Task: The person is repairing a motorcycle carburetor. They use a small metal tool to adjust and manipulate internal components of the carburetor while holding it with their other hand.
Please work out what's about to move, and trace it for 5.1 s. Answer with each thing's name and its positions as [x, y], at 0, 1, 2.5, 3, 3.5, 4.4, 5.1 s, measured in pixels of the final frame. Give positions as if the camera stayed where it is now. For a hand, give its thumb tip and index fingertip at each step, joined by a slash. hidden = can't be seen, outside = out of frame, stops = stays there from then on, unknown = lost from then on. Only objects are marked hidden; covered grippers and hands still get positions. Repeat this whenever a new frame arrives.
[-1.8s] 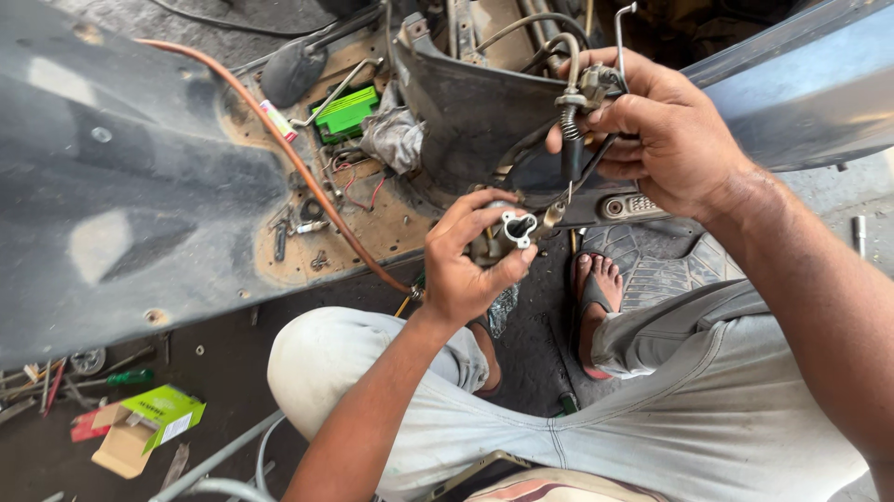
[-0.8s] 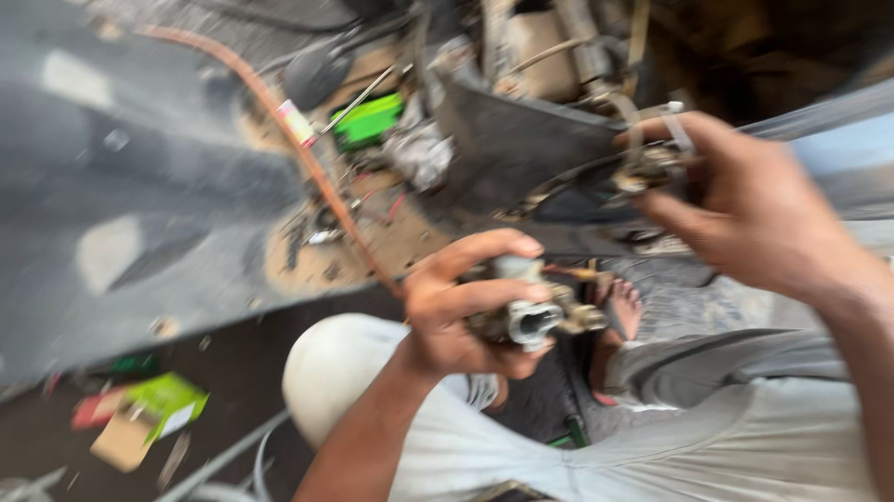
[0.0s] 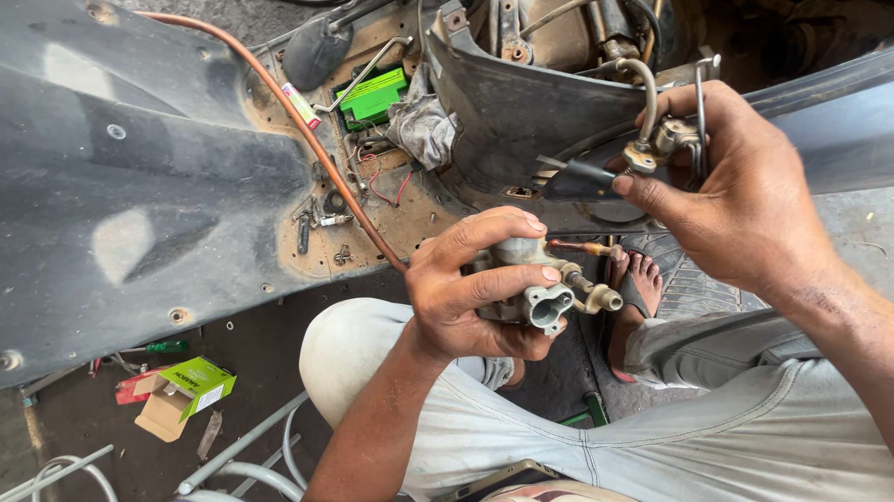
metal carburetor body: [531, 286] [560, 265] [577, 282] [572, 285] [569, 295] [536, 264] [556, 258]
throttle slide and cap assembly with cable: [645, 156] [643, 151] [633, 168] [631, 168] stops
bent metal rod tool: [700, 105] [696, 96] [675, 113] stops
left hand: [561, 313]/[551, 270] [584, 299]/[576, 243] [591, 342]/[592, 281] [582, 348]/[582, 283] [584, 346]/[590, 304] [559, 317]/[548, 262] [585, 320]/[572, 250]
right hand: [622, 181]/[648, 123] [596, 205]/[635, 117] [604, 212]/[612, 140] [604, 218]/[610, 139] [606, 221]/[613, 140] [604, 210]/[608, 133] [601, 213]/[612, 132]

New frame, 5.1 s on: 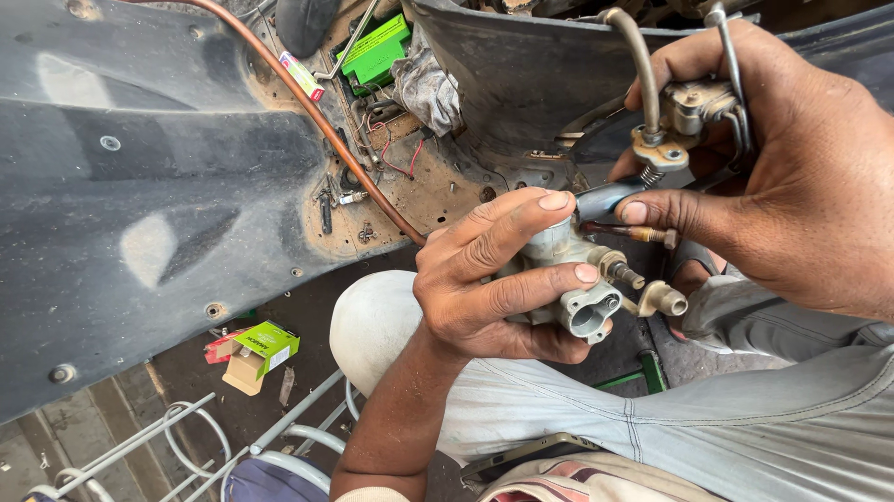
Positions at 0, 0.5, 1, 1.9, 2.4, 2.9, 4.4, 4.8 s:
metal carburetor body: [570, 276] [562, 283] [568, 276] [549, 268] [553, 277] [566, 279] [526, 259] [566, 241]
throttle slide and cap assembly with cable: [662, 148] [659, 150] [664, 141] [665, 140] [665, 140] [665, 140] [679, 156] [658, 146]
bent metal rod tool: [731, 63] [735, 58] [726, 59] [698, 416] [658, 393] [653, 388] [790, 149] [716, 159]
left hand: [608, 351]/[589, 269] [597, 358]/[577, 279] [601, 342]/[581, 268] [599, 293]/[555, 233] [606, 330]/[564, 252] [615, 326]/[574, 258] [556, 285]/[530, 224] [589, 266]/[577, 197]
right hand: [632, 210]/[646, 99] [633, 205]/[645, 96] [628, 201]/[667, 80] [677, 316]/[639, 277] [677, 332]/[615, 281] [718, 343]/[625, 271] [710, 229]/[776, 109] [674, 203]/[724, 106]

